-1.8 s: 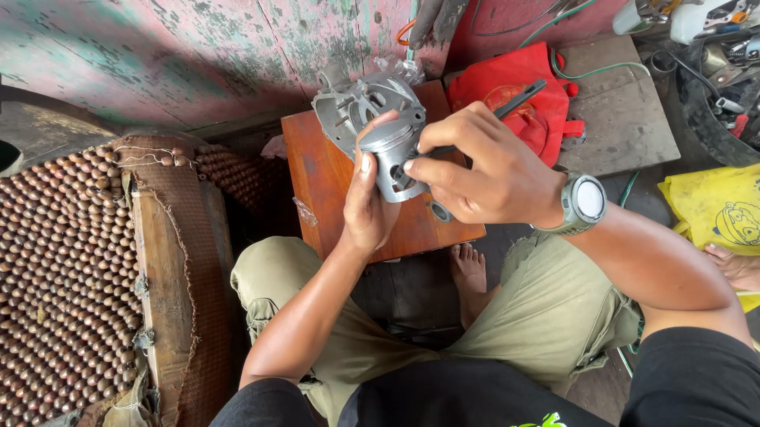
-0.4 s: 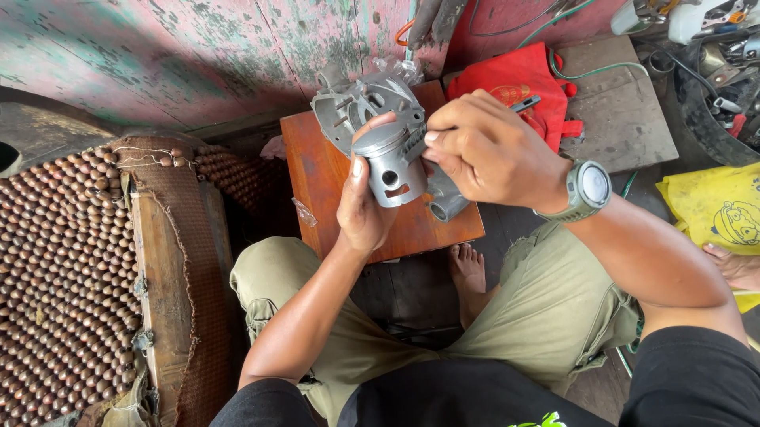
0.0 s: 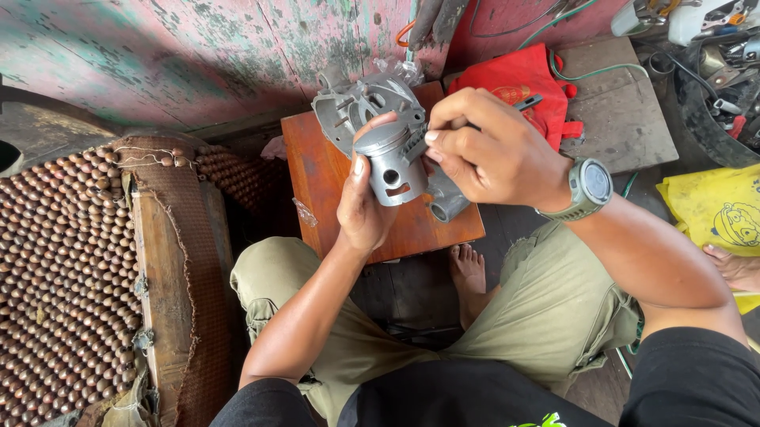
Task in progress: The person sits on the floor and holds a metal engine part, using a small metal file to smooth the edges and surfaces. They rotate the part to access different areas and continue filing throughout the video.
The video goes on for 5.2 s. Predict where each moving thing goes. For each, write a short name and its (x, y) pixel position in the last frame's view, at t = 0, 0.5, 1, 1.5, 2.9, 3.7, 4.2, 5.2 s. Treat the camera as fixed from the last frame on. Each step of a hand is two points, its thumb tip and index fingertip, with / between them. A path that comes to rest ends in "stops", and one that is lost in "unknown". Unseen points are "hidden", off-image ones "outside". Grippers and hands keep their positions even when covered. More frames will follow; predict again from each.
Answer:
small flat metal file: (468, 129) (472, 127) (462, 143) (463, 143) (474, 129) (473, 131) (469, 138) (464, 147)
right hand: (435, 146)/(439, 144) (435, 151)/(439, 151) (428, 164)/(428, 164) (430, 165)/(429, 164) (435, 149)/(442, 150) (434, 154)/(438, 156) (431, 159)/(439, 160) (428, 170)/(431, 171)

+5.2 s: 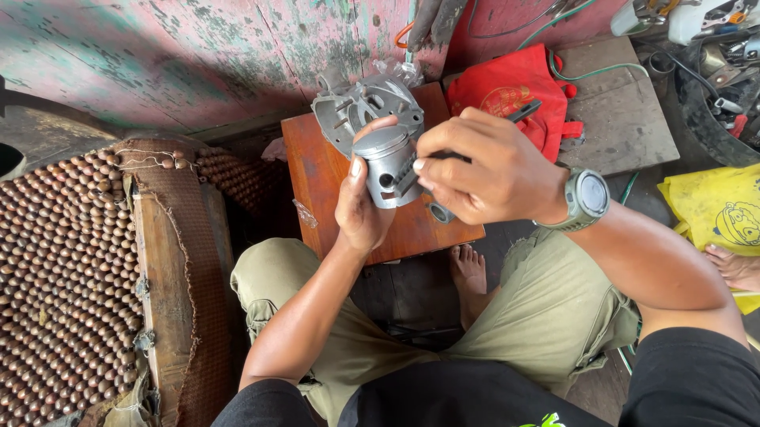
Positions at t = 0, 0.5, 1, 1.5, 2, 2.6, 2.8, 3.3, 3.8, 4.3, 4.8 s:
small flat metal file: (461, 147) (467, 134) (467, 137) (461, 150) (456, 156) (468, 133) (457, 152) (455, 154) (466, 139) (461, 149) (461, 148)
right hand: (425, 170)/(428, 172) (429, 158)/(435, 157) (427, 163)/(437, 162) (423, 175)/(426, 174) (418, 180)/(421, 176) (432, 158)/(430, 150) (420, 178)/(420, 172) (415, 182)/(417, 177) (425, 167)/(430, 161) (422, 175)/(423, 164) (425, 172)/(421, 158)

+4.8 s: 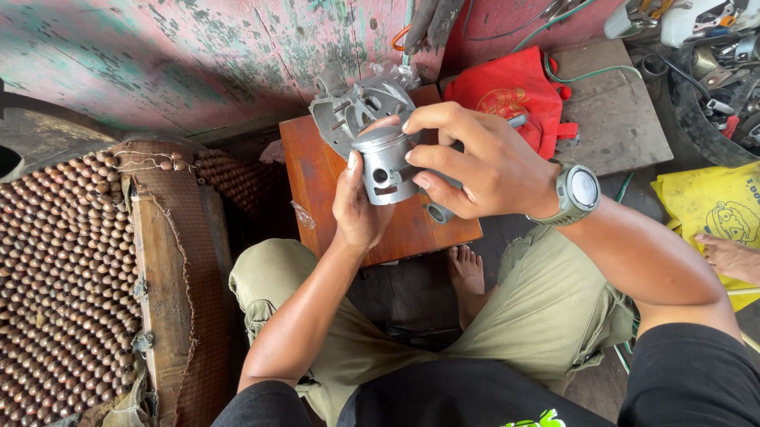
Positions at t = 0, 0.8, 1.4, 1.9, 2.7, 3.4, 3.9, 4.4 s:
silver metal piston: (386, 165) (400, 172) (417, 170) (423, 172) (419, 172) (434, 163) (426, 162) (420, 161)
small flat metal file: (458, 147) (471, 161) (493, 151) (502, 154) (500, 159) (509, 150) (502, 145) (488, 156)
left hand: (354, 153)/(394, 120) (369, 154)/(409, 144) (389, 152)/(433, 141) (396, 154)/(441, 134) (382, 157)/(432, 140) (413, 151)/(450, 139) (403, 157)/(435, 150) (398, 156)/(424, 139)
right hand: (423, 171)/(419, 157) (414, 196)/(394, 144) (426, 208)/(408, 130) (429, 216)/(417, 129) (437, 208)/(417, 129) (443, 201)/(429, 123) (437, 201)/(422, 123) (432, 196)/(414, 120)

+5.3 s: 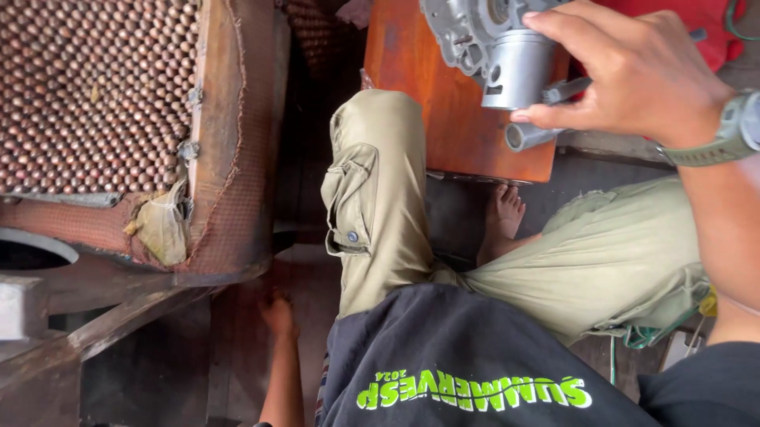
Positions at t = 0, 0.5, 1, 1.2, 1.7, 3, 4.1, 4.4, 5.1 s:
silver metal piston: (518, 71) (505, 71) (494, 84) (500, 67) (527, 52) (509, 68) (485, 98) (478, 115) (499, 56)
small flat metal file: (623, 65) (602, 64) (592, 74) (596, 61) (623, 51) (608, 63) (567, 93) (568, 102) (595, 14)
left hand: (277, 290)/(278, 287) (222, 362)/(212, 370) (282, 226)/(295, 215) (352, 137)/(368, 116) (501, 44)/(530, 50) (489, 57)/(514, 52) (243, 348)/(236, 341) (406, 189)/(398, 145) (467, 27)/(505, 4)
right hand: (521, 114)/(538, 17) (504, 110)/(517, 19) (495, 125)/(506, 31) (501, 110)/(520, 8) (524, 94)/(545, 2) (509, 112)/(519, 20) (492, 134)/(493, 47) (479, 158)/(482, 72) (542, 44)/outside

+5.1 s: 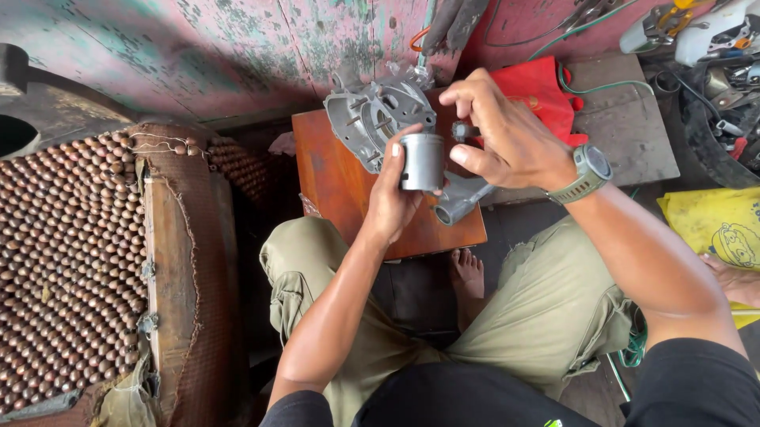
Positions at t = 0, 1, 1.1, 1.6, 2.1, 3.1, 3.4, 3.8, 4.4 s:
silver metal piston: (422, 163) (416, 156) (416, 156) (412, 157) (408, 157) (410, 160) (414, 164) (409, 161) (403, 160)
small flat metal file: (481, 129) (472, 123) (477, 110) (476, 120) (474, 110) (479, 114) (475, 123) (472, 123) (467, 130)
left hand: (390, 148)/(416, 124) (395, 146)/(416, 123) (394, 146)/(415, 122) (391, 147)/(411, 121) (387, 149)/(409, 120) (387, 153)/(408, 117) (394, 156)/(412, 121) (384, 155)/(408, 120) (376, 150)/(403, 116)
right hand: (450, 156)/(445, 98) (446, 135)/(437, 127) (451, 130)/(442, 123) (440, 137)/(432, 132) (440, 132)/(432, 128) (439, 139)/(422, 133) (439, 146)/(415, 139) (443, 138)/(413, 129) (443, 139)/(406, 132)

